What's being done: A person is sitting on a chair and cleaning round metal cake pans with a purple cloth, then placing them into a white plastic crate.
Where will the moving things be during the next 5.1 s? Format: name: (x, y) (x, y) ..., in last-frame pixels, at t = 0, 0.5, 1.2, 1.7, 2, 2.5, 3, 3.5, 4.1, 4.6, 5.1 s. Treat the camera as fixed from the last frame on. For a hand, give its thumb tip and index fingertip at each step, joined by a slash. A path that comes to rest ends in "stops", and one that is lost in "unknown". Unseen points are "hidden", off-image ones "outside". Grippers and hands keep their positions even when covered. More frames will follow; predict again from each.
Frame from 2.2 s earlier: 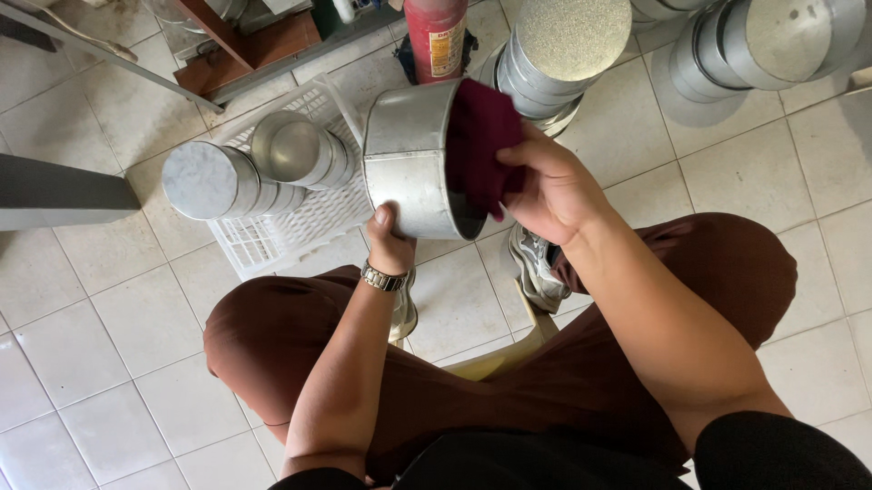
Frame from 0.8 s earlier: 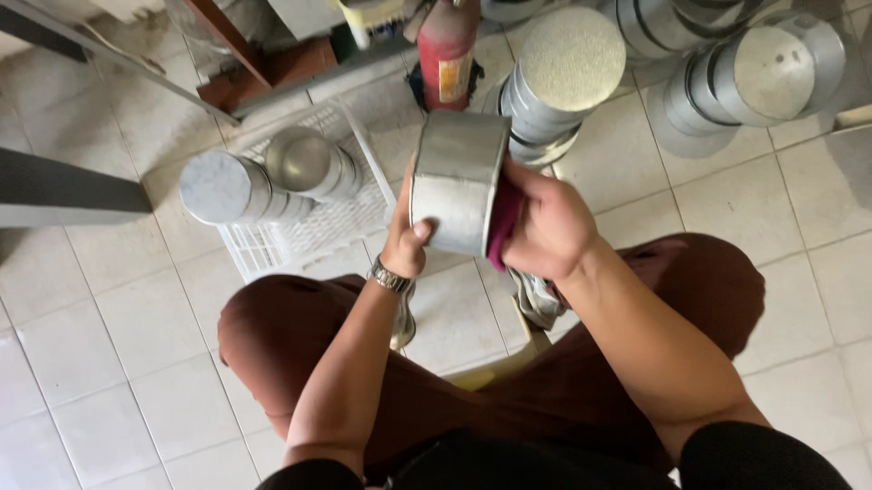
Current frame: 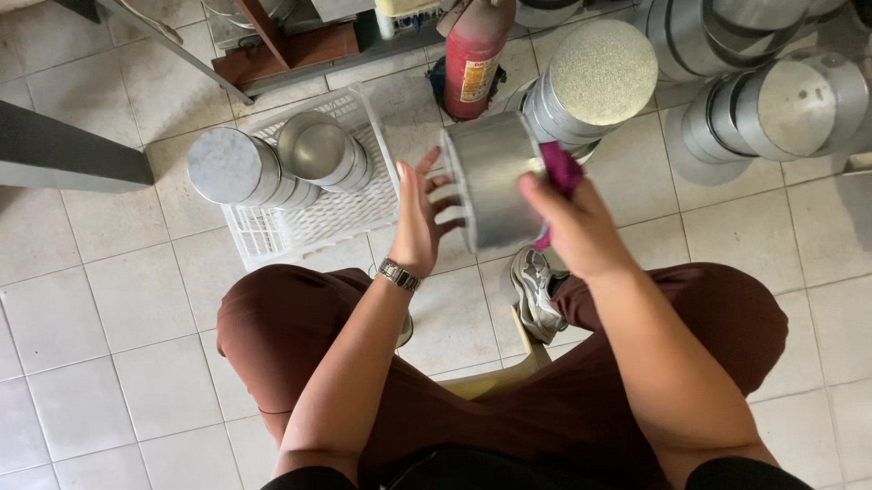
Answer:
purple cloth: (560, 170) (537, 157) (476, 173) (471, 186) (460, 200) (518, 150) (495, 243) (550, 156) (457, 205) (505, 174) (505, 217)
round metal cake pan: (493, 184) (473, 193) (446, 192) (441, 185) (450, 186) (456, 190) (493, 189) (487, 213) (455, 187) (460, 194) (452, 180)
left hand: (400, 167)/(437, 156) (427, 165)/(429, 204) (401, 172)/(416, 210) (384, 177)/(413, 213) (384, 177)/(411, 215) (392, 175)/(398, 217) (401, 175)/(421, 188) (454, 204)/(435, 213) (405, 173)/(409, 213) (405, 170)/(413, 212) (364, 147)/(382, 167)
right hand: (524, 186)/(540, 217) (552, 195)/(540, 219) (465, 200)/(461, 157) (461, 236)/(437, 197) (447, 259)/(425, 212) (506, 154)/(520, 167) (558, 149)/(520, 154) (541, 126)/(543, 150) (431, 272)/(412, 233) (489, 201)/(498, 144) (529, 160)/(495, 160)

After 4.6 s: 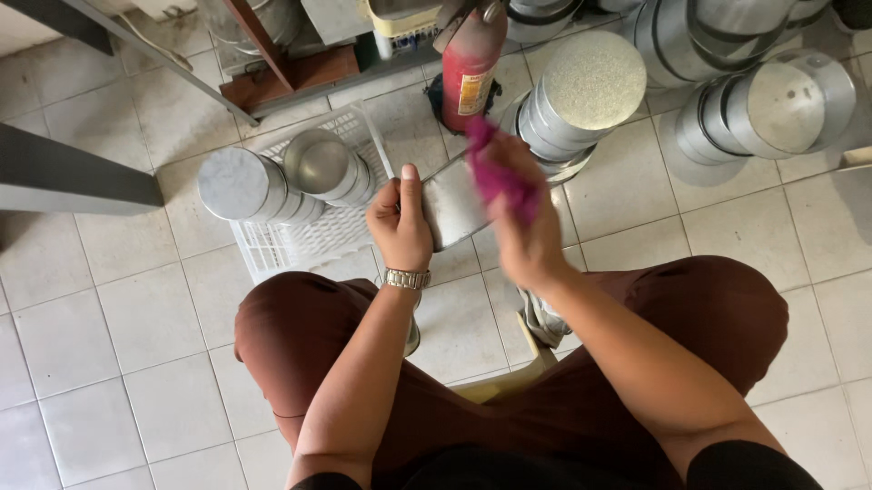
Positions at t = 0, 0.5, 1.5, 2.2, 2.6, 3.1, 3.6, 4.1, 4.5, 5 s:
purple cloth: (501, 174) (505, 220) (516, 159) (485, 180) (484, 182) (483, 186) (496, 166) (481, 176) (490, 190) (469, 194)
round metal cake pan: (461, 199) (452, 186) (453, 180) (459, 183) (471, 195) (451, 172) (466, 196) (467, 199) (478, 207) (441, 169)
left hand: (407, 178)/(417, 219) (368, 156)/(385, 177) (390, 175)/(403, 205) (402, 181)/(434, 188) (421, 189)/(448, 200) (387, 162)/(425, 171) (403, 172)/(426, 188) (414, 175)/(425, 200) (434, 192)/(453, 224) (391, 153)/(413, 172)
right hand: (488, 200)/(494, 146) (526, 165)/(493, 166) (508, 178)/(505, 147) (474, 215)/(457, 185) (458, 235)/(448, 196) (463, 232)/(447, 198) (486, 196)/(491, 150) (463, 222)/(471, 158) (492, 200)/(486, 162) (429, 268)/(412, 221)

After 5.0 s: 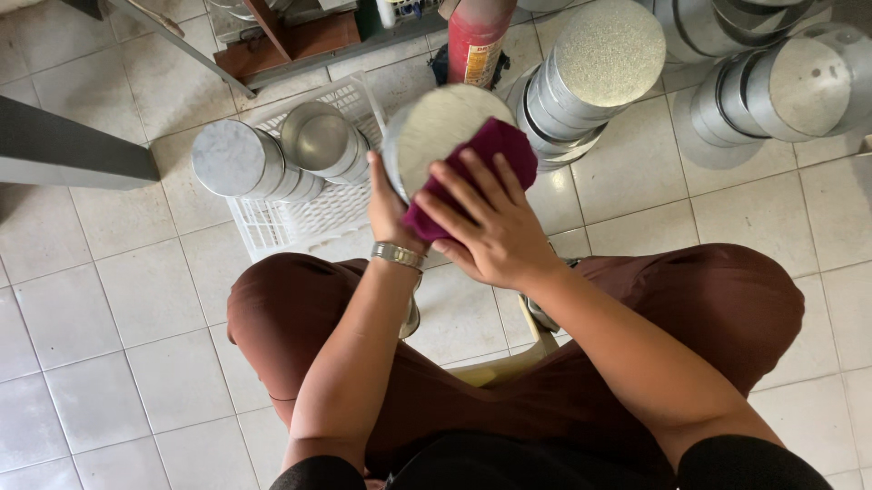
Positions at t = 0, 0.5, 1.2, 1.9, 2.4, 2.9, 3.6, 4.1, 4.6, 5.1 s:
purple cloth: (477, 174) (499, 175) (492, 166) (509, 224) (563, 151) (496, 195) (522, 183) (535, 132) (506, 161) (483, 227)
round metal cake pan: (447, 147) (486, 191) (484, 202) (471, 170) (485, 178) (475, 221) (497, 141) (469, 130) (488, 134) (479, 161)
left hand: (395, 128)/(418, 149) (441, 171)/(467, 207) (447, 183)/(455, 221) (391, 170)/(419, 176) (401, 158)/(446, 147) (439, 168)/(454, 200) (452, 162)/(437, 126) (456, 167)/(407, 117) (452, 165)/(416, 113) (479, 200)/(452, 125)
right hand: (433, 252)/(416, 202) (493, 201)/(493, 132) (504, 195)/(492, 173) (557, 149)/(522, 154) (572, 126)/(545, 128) (486, 199)/(502, 213) (504, 189)/(530, 205) (655, 95)/(535, 84) (499, 194)/(485, 185) (474, 234)/(463, 247)

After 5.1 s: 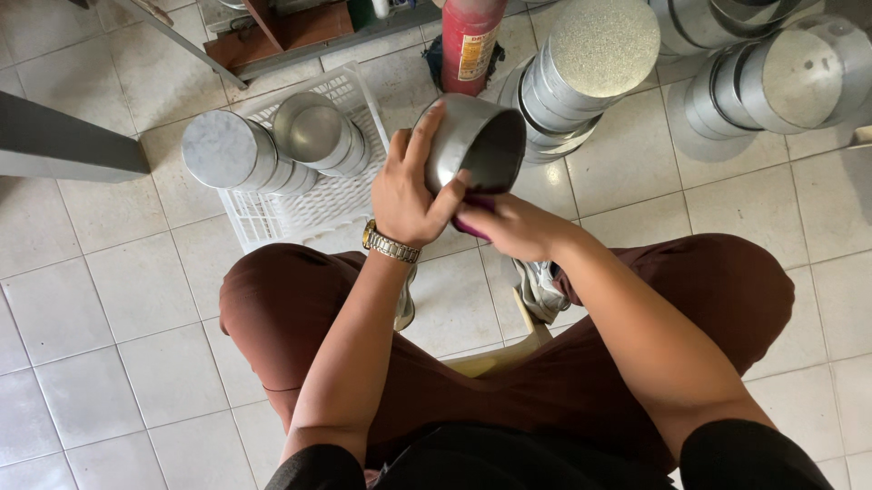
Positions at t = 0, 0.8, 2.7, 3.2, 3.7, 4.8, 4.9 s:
purple cloth: (474, 215) (479, 144) (502, 148) (496, 145) (536, 147) (456, 171) (455, 172)
round metal cake pan: (470, 147) (492, 141) (468, 154) (472, 174) (442, 152) (448, 136) (449, 137)
left hand: (470, 187)/(442, 110) (450, 161)/(433, 107) (469, 176)/(439, 109) (460, 163)/(445, 118) (418, 108)/(420, 90) (521, 314)/(520, 276) (511, 304)/(514, 269)
right hand: (465, 221)/(455, 236) (477, 195)/(472, 166) (520, 132)/(498, 133) (492, 193)/(472, 160) (526, 149)/(523, 142) (469, 182)/(467, 183) (468, 184)/(466, 184)

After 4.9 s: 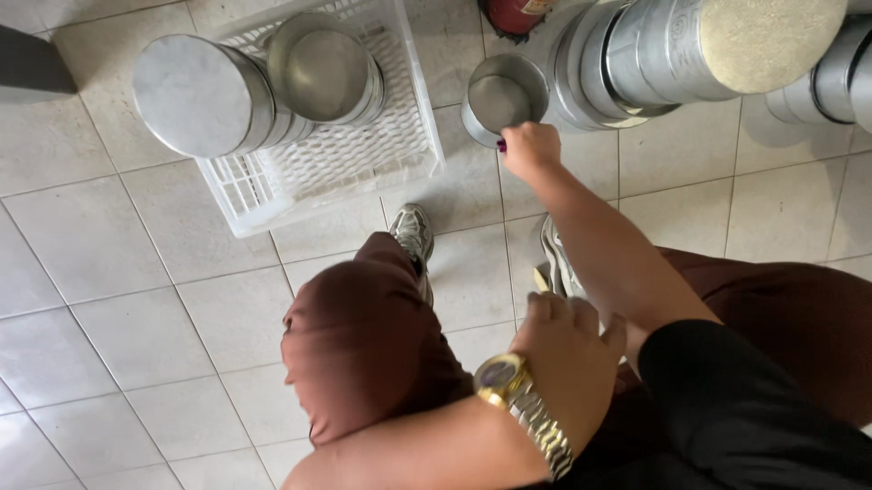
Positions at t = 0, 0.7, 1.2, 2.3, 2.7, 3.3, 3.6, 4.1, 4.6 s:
purple cloth: (503, 144) (491, 154) (492, 181) (649, 192) (741, 94) (709, 189) (666, 195) (693, 219) (708, 167)
round metal cake pan: (322, 69) (322, 69) (322, 69) (319, 72) (554, 35) (601, 200) (573, 225) (558, 183) (574, 176)
left hand: (616, 379)/(613, 324) (581, 385)/(567, 303) (578, 360)/(560, 289) (365, 154)/(344, 126) (510, 110)/outside (582, 237)/(593, 197) (547, 222)/(563, 206) (510, 177)/(517, 180) (509, 164)/(520, 170)
right hand: (517, 161)/(514, 160) (515, 167)/(504, 173) (491, 185)/(491, 157) (670, 225)/(668, 212) (795, 117)/(792, 88) (676, 245)/(692, 191) (644, 274)/(626, 206) (650, 325)/(644, 256) (675, 239)/(674, 207)

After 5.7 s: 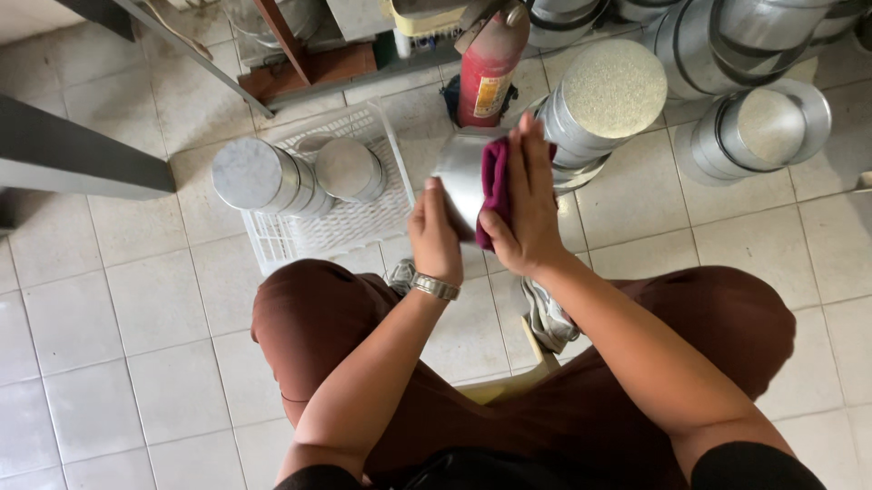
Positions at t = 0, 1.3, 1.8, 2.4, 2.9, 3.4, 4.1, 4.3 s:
purple cloth: (495, 188) (532, 164) (564, 177) (525, 175) (518, 175) (504, 186) (516, 180) (537, 175)
round metal cake pan: (470, 184) (488, 201) (504, 184) (471, 194) (461, 183) (460, 184) (469, 196) (481, 196)
left hand: (433, 193)/(450, 213) (439, 198)/(434, 236) (425, 193)/(439, 175) (457, 192)/(432, 223) (454, 190)/(433, 224) (427, 183)/(418, 222) (428, 179)/(417, 221) (416, 178)/(417, 219)
right hand: (485, 222)/(512, 138) (539, 170)/(519, 149) (569, 158)/(544, 156) (485, 233)/(498, 167) (512, 199)/(521, 147) (478, 240)/(478, 187) (495, 237)/(477, 197) (553, 180)/(529, 144)

